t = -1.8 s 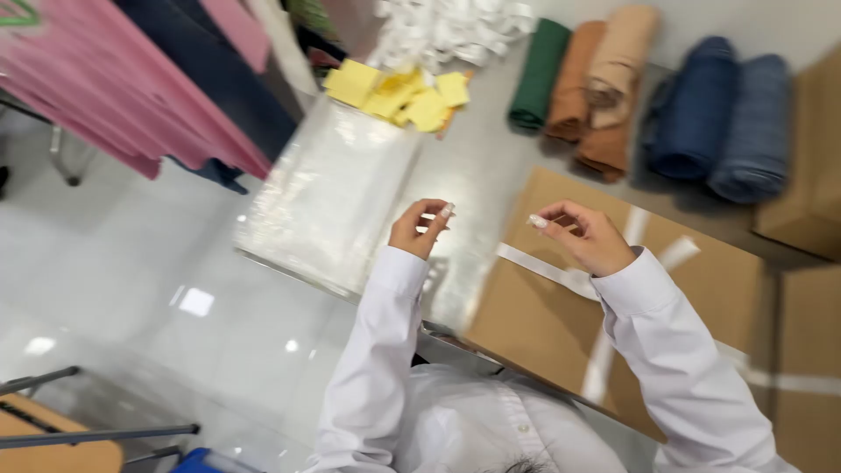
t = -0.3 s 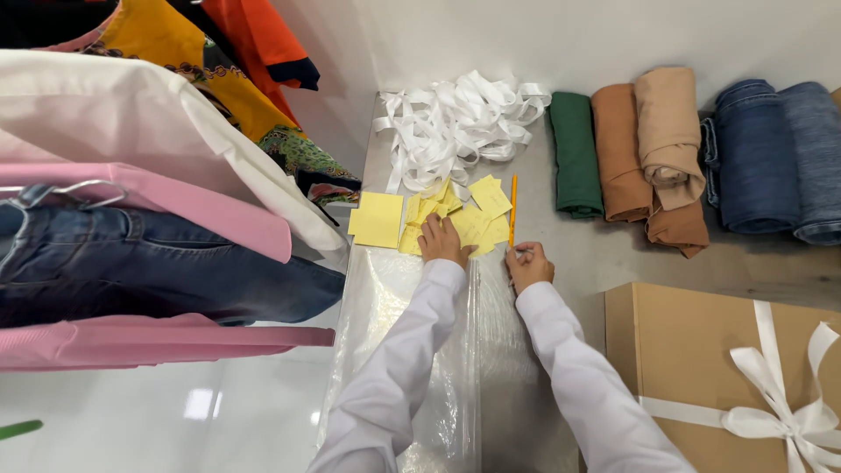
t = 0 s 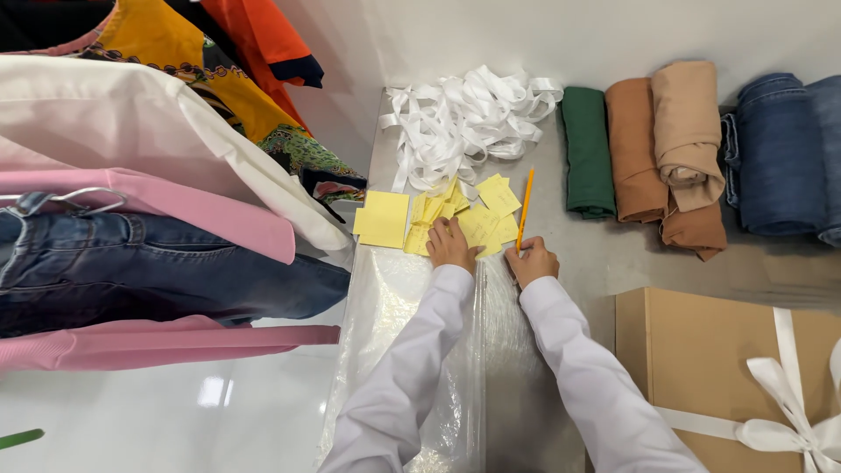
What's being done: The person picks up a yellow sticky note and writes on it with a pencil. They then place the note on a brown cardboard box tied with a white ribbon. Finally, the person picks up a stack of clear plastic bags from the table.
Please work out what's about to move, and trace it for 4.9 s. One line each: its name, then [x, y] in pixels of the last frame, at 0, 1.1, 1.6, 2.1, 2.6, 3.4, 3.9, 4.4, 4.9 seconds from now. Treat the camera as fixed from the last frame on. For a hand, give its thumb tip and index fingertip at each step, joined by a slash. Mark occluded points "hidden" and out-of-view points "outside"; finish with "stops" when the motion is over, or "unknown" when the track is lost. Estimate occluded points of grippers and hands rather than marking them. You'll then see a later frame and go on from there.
orange pencil: [524, 210] [561, 229] [556, 255] [563, 263] [548, 260] [551, 229] [559, 179] [563, 187] [544, 238]
yellow sticky note with handwriting: [476, 227] [488, 259] [485, 276] [484, 284] [465, 266] [458, 203] stops
yellow sticky note with handwriting: [498, 196] [498, 196] [498, 196] [498, 196] [498, 196] [498, 196] [498, 192] [497, 196] [471, 269]
left hand: [480, 253]/[458, 226] [460, 253]/[467, 249] [467, 272]/[458, 271] [465, 282]/[457, 275] [449, 272]/[442, 267] [447, 239]/[435, 230] [458, 257]/[454, 251] [457, 263]/[452, 256] [456, 260]/[448, 249]
right hand: [513, 251]/[525, 250] [520, 244]/[517, 266] [523, 272]/[514, 280] [508, 281]/[508, 283] [512, 277]/[503, 275] [516, 248]/[514, 247] [516, 202]/[533, 201] [515, 213]/[521, 214] [498, 274]/[504, 270]

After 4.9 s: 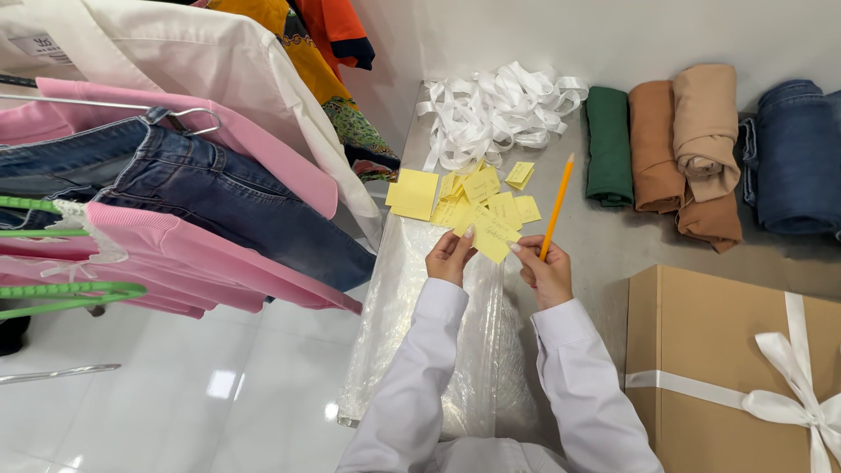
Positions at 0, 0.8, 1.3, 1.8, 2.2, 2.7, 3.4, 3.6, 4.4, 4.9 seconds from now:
orange pencil: [557, 208] [579, 198] [563, 217] [563, 228] [549, 188] [537, 201] [537, 213] [549, 208] [567, 201] [563, 200]
yellow sticky note with handwriting: [489, 234] [522, 248] [486, 243] [456, 199] [448, 214] stops
yellow sticky note with handwriting: [503, 210] [503, 210] [503, 210] [503, 210] [503, 210] [502, 217] [490, 231] [498, 226] [485, 215] [485, 215]
left hand: [476, 229]/[469, 222] [514, 266]/[513, 254] [471, 248]/[465, 245] [480, 211]/[439, 197] [468, 253]/[467, 242] [468, 254]/[470, 245] [466, 253]/[468, 244] [466, 252]/[467, 242] [482, 251]/[481, 232] [483, 251]/[481, 230]
right hand: [513, 247]/[518, 244] [533, 230]/[531, 226] [526, 246]/[525, 244] [536, 251]/[530, 253] [524, 218]/[532, 208] [511, 232]/[520, 227] [508, 239]/[511, 231] [517, 232]/[520, 227] [539, 226]/[545, 216] [535, 225]/[547, 225]

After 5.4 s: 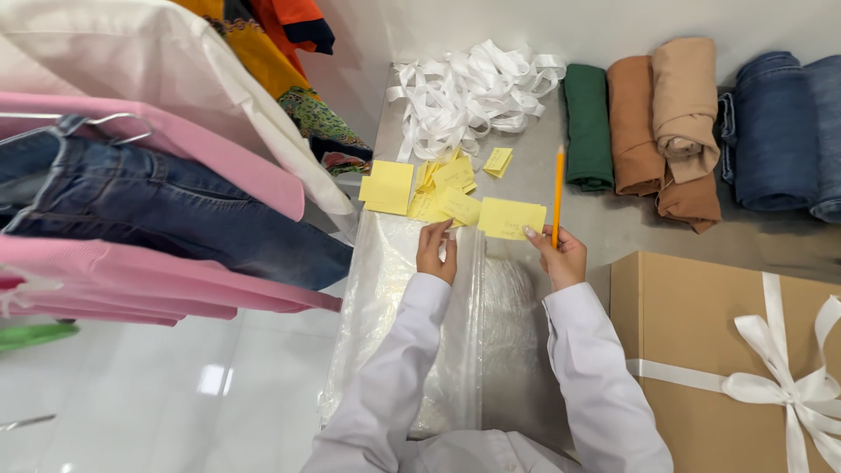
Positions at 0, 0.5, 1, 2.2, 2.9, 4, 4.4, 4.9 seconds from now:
orange pencil: [557, 197] [524, 235] [541, 255] [557, 216] [504, 206] [533, 180] [530, 173] [533, 184]
yellow sticky note with handwriting: [511, 219] [484, 310] [479, 356] [522, 250] [482, 200] [505, 185] [498, 183] [505, 183]
left hand: [452, 240]/[451, 220] [444, 276]/[462, 265] [473, 315]/[469, 299] [451, 252]/[447, 246] [455, 226]/[462, 224] [455, 214]/[453, 209] [455, 210]/[451, 207] [466, 195]/[467, 184]
right hand: [526, 230]/[535, 230] [505, 272]/[512, 273] [518, 288]/[519, 279] [524, 257]/[530, 259] [493, 242]/[500, 240] [510, 206]/[517, 204] [513, 193]/[527, 185] [520, 208]/[520, 210]

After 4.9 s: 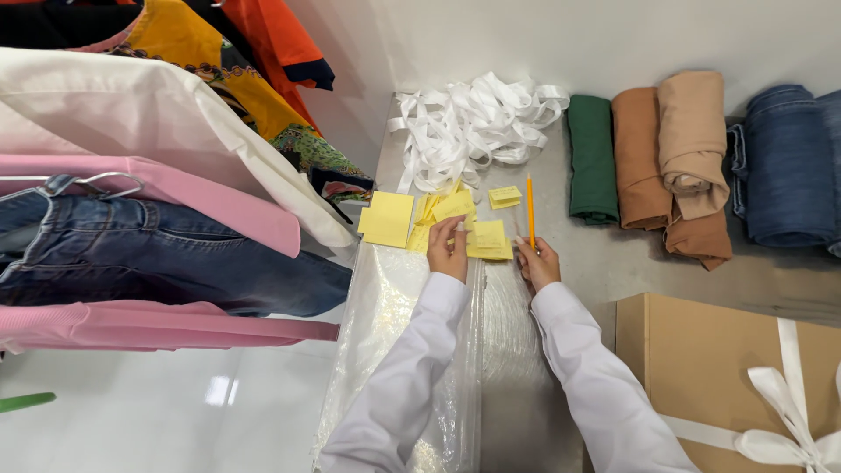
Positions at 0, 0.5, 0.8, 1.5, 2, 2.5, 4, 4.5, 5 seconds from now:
orange pencil: [531, 214] [525, 222] [533, 220] [519, 223] [517, 219] [528, 223] [533, 230] [530, 226] [508, 215]
yellow sticky note with fold creases: hidden hidden hidden hidden hidden hidden [442, 215] [448, 228] [480, 244]
left hand: [461, 227]/[462, 216] [444, 240]/[440, 233] [450, 234]/[451, 223] [467, 228]/[460, 226] [469, 250]/[467, 240] [453, 233]/[447, 224] [439, 228]/[433, 213] [444, 227]/[436, 220] [473, 246]/[468, 232]
right hand: [518, 238]/[518, 240] [505, 250]/[512, 241] [516, 249]/[520, 245] [515, 248]/[507, 256] [508, 241]/[502, 243] [515, 246]/[506, 250] [516, 251]/[512, 255] [517, 249]/[511, 252] [497, 245]/[493, 243]

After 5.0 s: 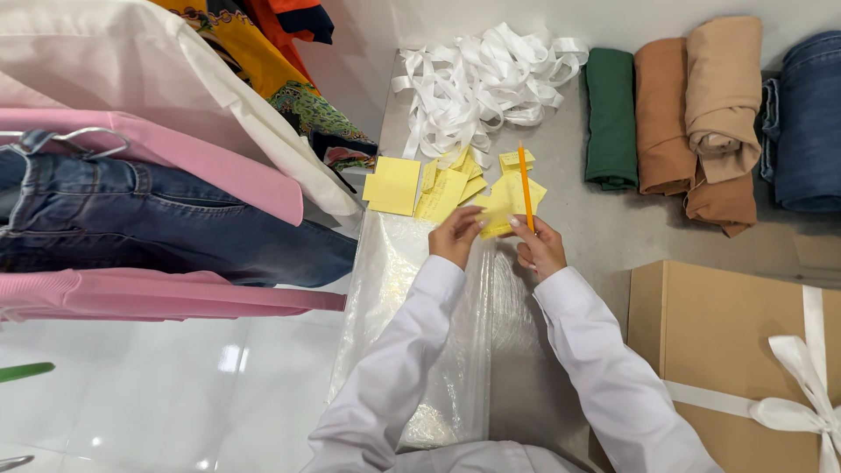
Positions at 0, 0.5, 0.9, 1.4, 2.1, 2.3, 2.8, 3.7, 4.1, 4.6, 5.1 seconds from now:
orange pencil: [526, 188] [531, 194] [573, 215] [543, 246] [538, 232] [532, 232] [527, 237] [524, 246] [533, 245] [525, 236] [543, 257]
yellow sticky note with fold creases: [494, 219] [500, 228] [535, 292] [502, 300] [514, 307] [493, 294] [486, 289] [485, 303] [472, 292] [490, 302] [495, 311]
left hand: [487, 222]/[482, 206] [491, 237]/[491, 227] [520, 314]/[525, 320] [493, 309]/[463, 279] [511, 329]/[498, 303] [482, 299]/[449, 276] [470, 307]/[471, 300] [487, 329]/[477, 303] [471, 296]/[464, 278] [473, 289]/[477, 285] [482, 306]/[483, 299]
right hand: [513, 220]/[509, 218] [505, 227]/[512, 216] [529, 264]/[527, 252] [518, 293]/[525, 279] [512, 282]/[523, 272] [508, 277]/[513, 260] [505, 288]/[509, 286] [503, 296]/[502, 286] [503, 288]/[508, 280] [500, 285]/[506, 279] [511, 293]/[516, 293]

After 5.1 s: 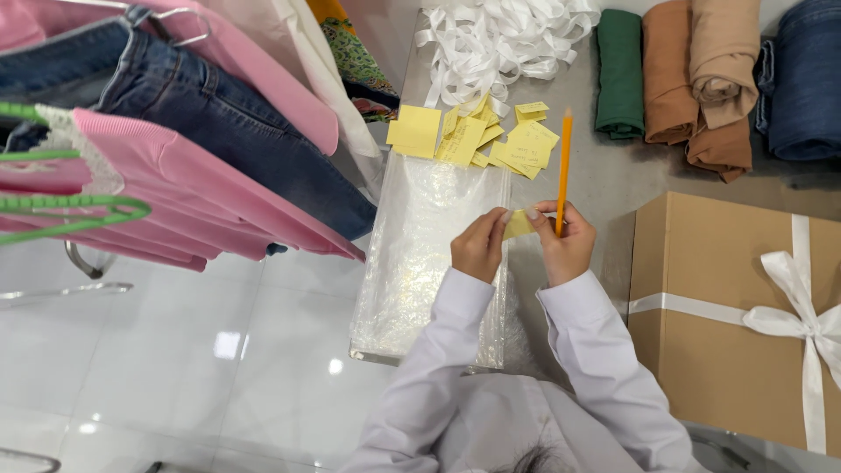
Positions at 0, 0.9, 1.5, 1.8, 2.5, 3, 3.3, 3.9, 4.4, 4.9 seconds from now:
orange pencil: [564, 172] [771, 220] [715, 215] [794, 213] [740, 231] [716, 247] [792, 255] [760, 272] [749, 271] [746, 273]
yellow sticky note with fold creases: [518, 223] [733, 277] [696, 268] [669, 275] [666, 273] [661, 269] [665, 272] [657, 273] stops
left hand: [508, 216]/[508, 210] [726, 273]/[726, 279] [690, 269]/[679, 270] [661, 265]/[648, 269] [656, 266]/[646, 253] [663, 270]/[640, 255] [658, 271]/[635, 256] [659, 274]/[636, 258] [660, 274]/[632, 260] [658, 274]/[627, 261]
right hand: [532, 208]/[537, 209] [741, 255]/[745, 251] [696, 258]/[702, 262] [768, 245]/[747, 242] [791, 227]/[765, 238] [731, 227]/[706, 229] [715, 235]/[728, 253] [679, 254]/[695, 271] [675, 248]/[686, 269] [673, 251]/[683, 268]

